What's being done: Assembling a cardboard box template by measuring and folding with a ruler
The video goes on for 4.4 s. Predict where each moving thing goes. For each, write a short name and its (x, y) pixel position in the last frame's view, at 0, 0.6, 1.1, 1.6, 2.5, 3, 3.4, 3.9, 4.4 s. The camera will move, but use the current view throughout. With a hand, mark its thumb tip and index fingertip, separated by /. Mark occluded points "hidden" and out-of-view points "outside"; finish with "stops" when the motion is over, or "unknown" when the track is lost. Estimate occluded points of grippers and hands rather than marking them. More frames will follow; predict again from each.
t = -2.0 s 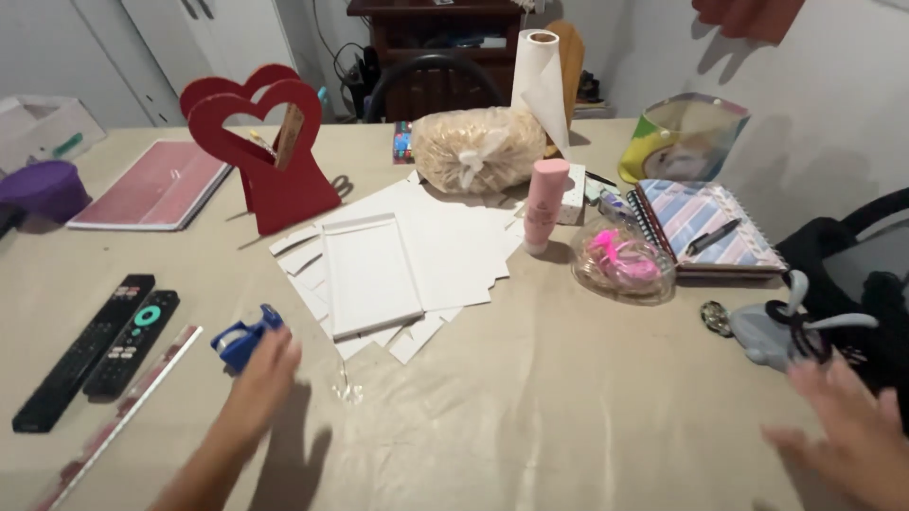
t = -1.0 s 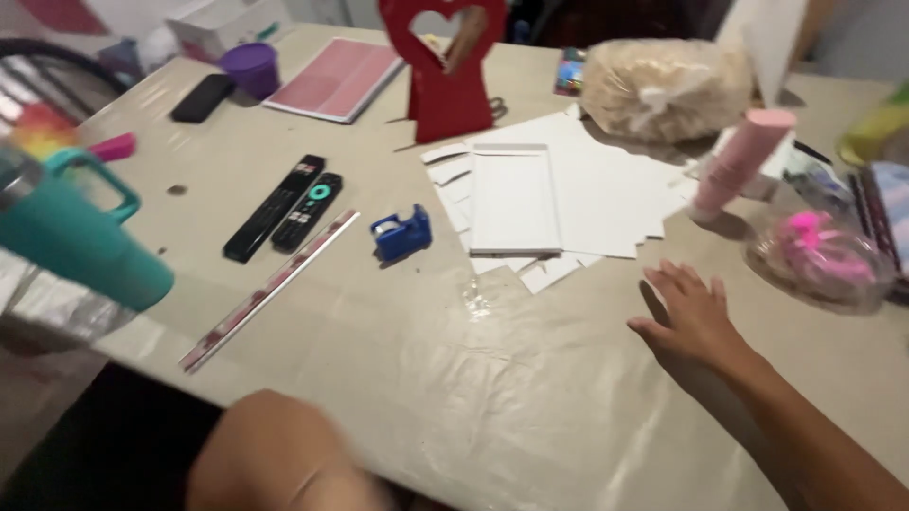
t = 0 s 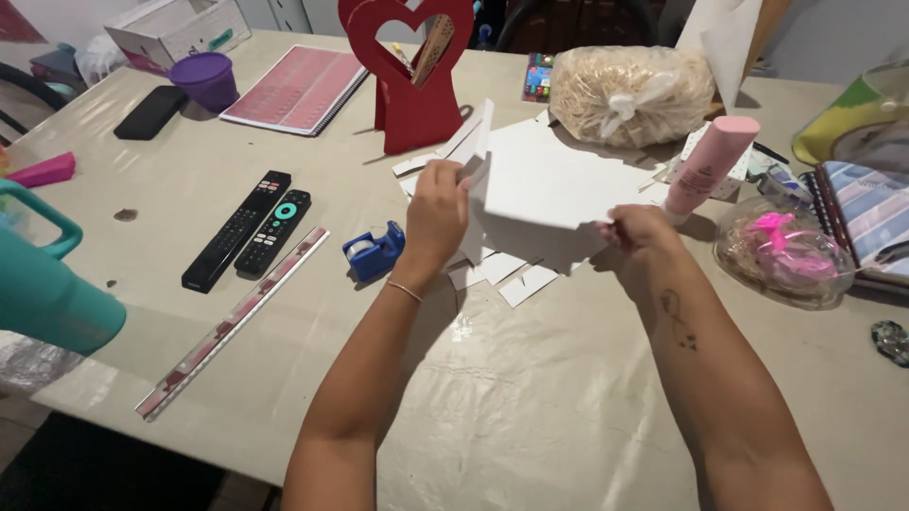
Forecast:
shallow white cardboard tray: (479, 149) (439, 80) (527, 107) (540, 148) (555, 152) (542, 150) (523, 131) (507, 109) (513, 119)
small flat white box template: (547, 182) (553, 187) (603, 150) (621, 138) (633, 130) (621, 131) (587, 139) (574, 118) (579, 130)
large white slotted box template: (527, 284) (527, 284) (527, 284) (527, 284) (527, 284) (527, 284) (527, 284) (527, 284) (587, 209)
left hand: (466, 178)/(462, 172) (436, 149)/(433, 152) (532, 221)/(533, 225) (529, 236)/(536, 239) (515, 225)/(482, 163) (502, 211)/(452, 161) (478, 188)/(453, 155) (457, 168)/(431, 135) (465, 175)/(439, 143)
right hand: (604, 213)/(600, 218) (615, 221)/(614, 217) (609, 216)/(610, 197) (608, 213)/(609, 195) (617, 210)/(620, 192) (607, 206)/(607, 188) (591, 220)/(583, 206) (536, 296)/(532, 272) (532, 279)/(528, 275)

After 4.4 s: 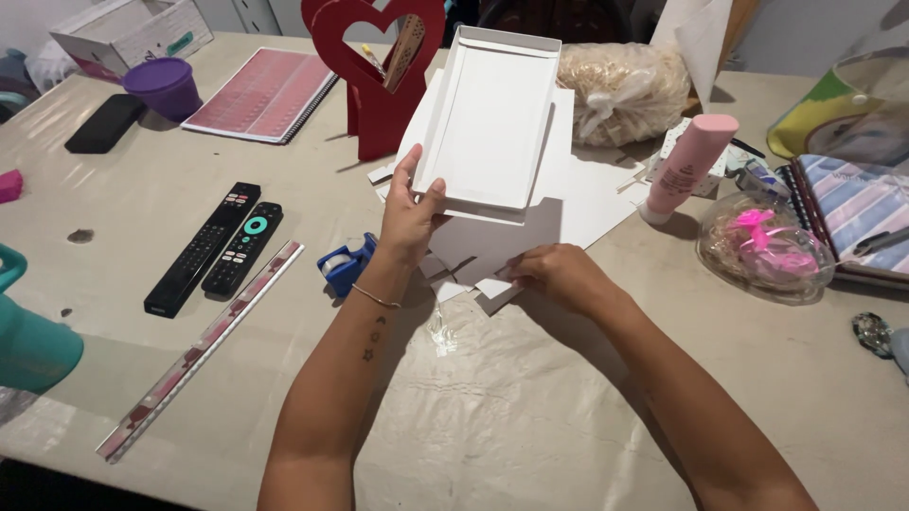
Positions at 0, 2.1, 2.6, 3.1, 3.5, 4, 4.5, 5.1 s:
shallow white cardboard tray: (489, 121) (489, 178) (477, 197) stops
small flat white box template: (557, 131) (543, 177) (423, 197) stops
large white slotted box template: (568, 210) (804, 85) (823, 239) (839, 377) (715, 393) (669, 381) stops
pink lotion tube: (687, 168) (687, 168) (687, 168) (687, 168) (687, 168) (687, 168) (687, 168) (707, 158)
left hand: (442, 180)/(414, 147) (458, 211)/(430, 193) (577, 335)/(558, 288) (561, 330)/(513, 276) (539, 305)/(515, 263) (531, 291)/(510, 245) (544, 270)/(534, 246) (709, 204)/(687, 158)
right hand: (515, 283)/(511, 280) outside/(876, 234) unknown

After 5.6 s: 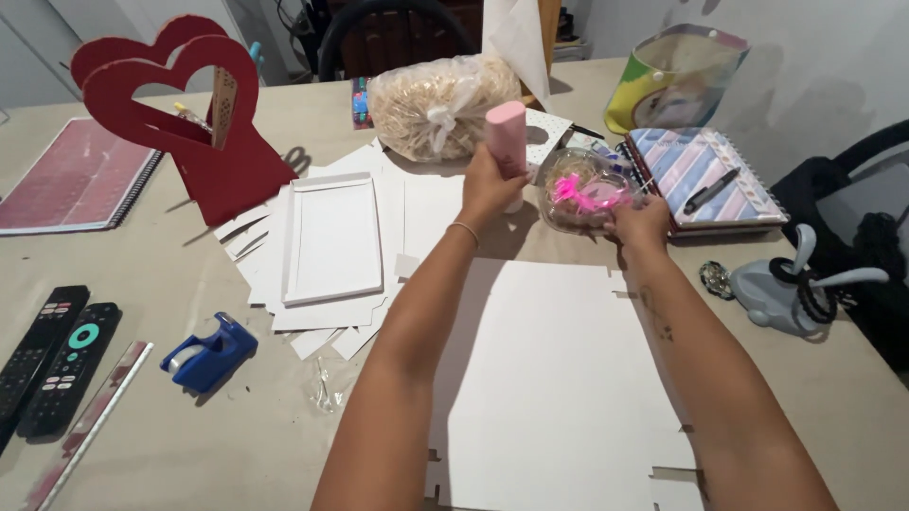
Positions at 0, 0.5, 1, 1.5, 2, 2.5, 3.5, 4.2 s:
large white slotted box template: (557, 383) (557, 383) (538, 377) (527, 367) (526, 351) (515, 367) (493, 381) (493, 381)
pink lotion tube: (507, 149) (532, 147) (528, 158) stops
pink patterned ruler: (88, 430) (88, 430) (88, 430) (88, 430) (88, 430) (88, 430) outside outside
left hand: (534, 178)/(500, 154) (545, 188)/(519, 154) (373, 302)/(361, 286) (341, 296)/(340, 283) (362, 336)/(369, 312) (327, 259)/(335, 252) (113, 368)/(116, 370) (97, 389)/(101, 387)
right hand: (616, 208)/(623, 201) (607, 208)/(631, 202) (543, 296)/(555, 259) (563, 268)/(561, 259) (539, 235)/(534, 222) (529, 237)/(525, 221) (426, 293)/(415, 265) (220, 502)/(189, 461)

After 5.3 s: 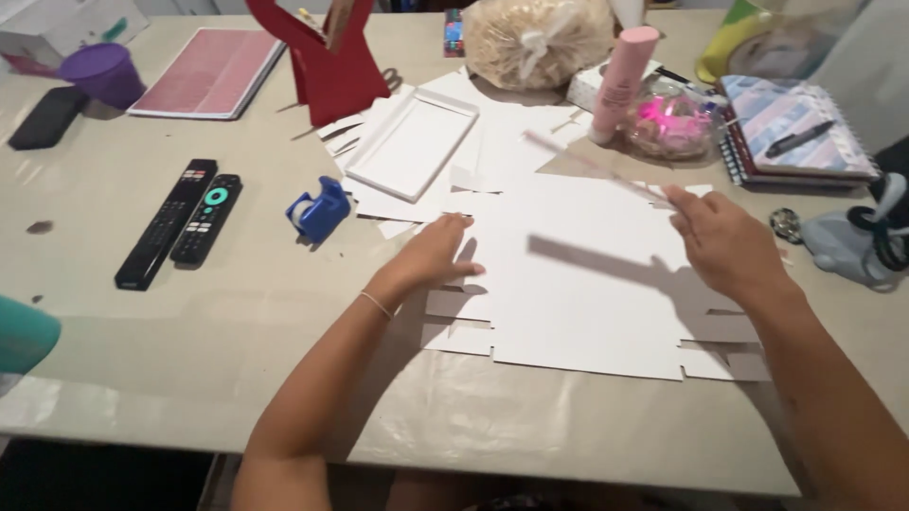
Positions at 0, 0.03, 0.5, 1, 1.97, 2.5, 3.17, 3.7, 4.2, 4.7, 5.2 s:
large white slotted box template: (585, 277) (586, 277) (584, 276) (582, 274) (579, 281) (598, 293) (577, 277) (580, 286) (577, 275) (578, 293) (575, 290)
pink patterned ruler: (646, 192) (661, 190) (687, 217) (638, 258) (629, 259) (626, 259) (623, 251) (574, 210) (577, 208) (570, 219) (566, 220)
left hand: (484, 270)/(474, 216) (490, 278)/(478, 216) (499, 209)/(479, 170) (475, 183)/(486, 160) (452, 191)/(474, 184) (473, 185)/(493, 183) (499, 168)/(506, 164) (527, 185)/(530, 179) (533, 180)/(542, 176) (519, 234)/(538, 190) (507, 228)/(524, 179)
right hand: (675, 216)/(667, 186) (686, 214)/(679, 187) (691, 243)/(694, 215) (652, 278)/(645, 245) (642, 281)/(644, 246) (642, 281)/(641, 247) (638, 272)/(638, 241) (590, 231)/(593, 204) (592, 227)/(598, 209) (601, 238)/(619, 178) (613, 233)/(623, 202)

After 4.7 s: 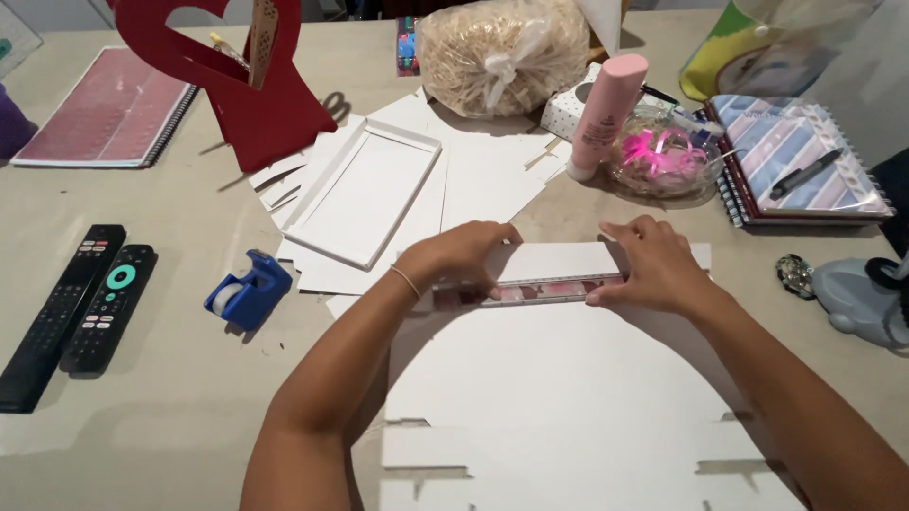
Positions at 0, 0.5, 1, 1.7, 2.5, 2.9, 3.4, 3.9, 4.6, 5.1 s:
pink patterned ruler: (554, 291) (548, 292) (550, 292) (553, 288) (561, 274) (566, 294) (565, 290) (566, 290) (573, 281) (571, 278)
left hand: (495, 304)/(514, 246) (480, 298)/(497, 235) (458, 300)/(472, 243) (474, 300)/(475, 244) (466, 278)/(477, 244) (467, 283)/(478, 241) (462, 281)/(479, 242) (457, 283)/(470, 249) (461, 278)/(472, 241) (455, 279)/(469, 239)
right hand: (589, 302)/(605, 227) (603, 292)/(611, 253) (610, 304)/(619, 280) (608, 304)/(616, 266) (620, 289)/(633, 227) (643, 320)/(640, 226) (651, 308)/(645, 231) (658, 307)/(657, 232) (674, 298)/(663, 206) (672, 289)/(661, 220)

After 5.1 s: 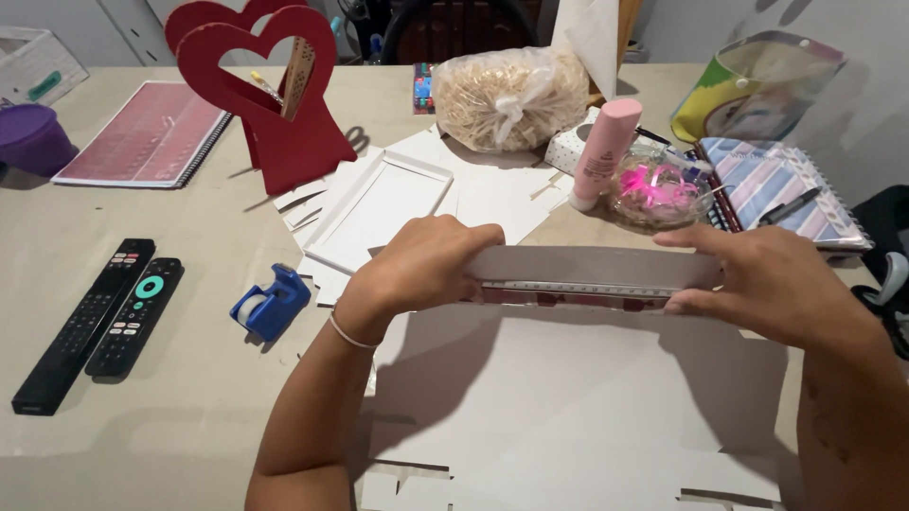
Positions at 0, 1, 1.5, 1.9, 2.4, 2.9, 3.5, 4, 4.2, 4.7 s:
large white slotted box template: (575, 395) (577, 395) (574, 390) (573, 391) (567, 388) (562, 396) (562, 399) stops
pink patterned ruler: (578, 295) (577, 298) (576, 300) (574, 301) (569, 298) (564, 309) (563, 311) (557, 321) stops
left hand: (469, 293)/(484, 256) (465, 289)/(480, 266) (470, 300)/(480, 270) (470, 298)/(476, 268) (474, 296)/(480, 274) (474, 308)/(494, 281) (483, 306)/(514, 297) (495, 320)/(515, 305) (495, 294)/(505, 284) (492, 296)/(504, 292)
right hand: (672, 308)/(660, 244) (662, 313)/(658, 261) (657, 312)/(661, 265) (656, 311)/(660, 264) (638, 310)/(633, 266) (612, 319)/(602, 294) (615, 315)/(599, 299) (591, 327)/(591, 314) (598, 300)/(593, 286) (612, 305)/(595, 293)

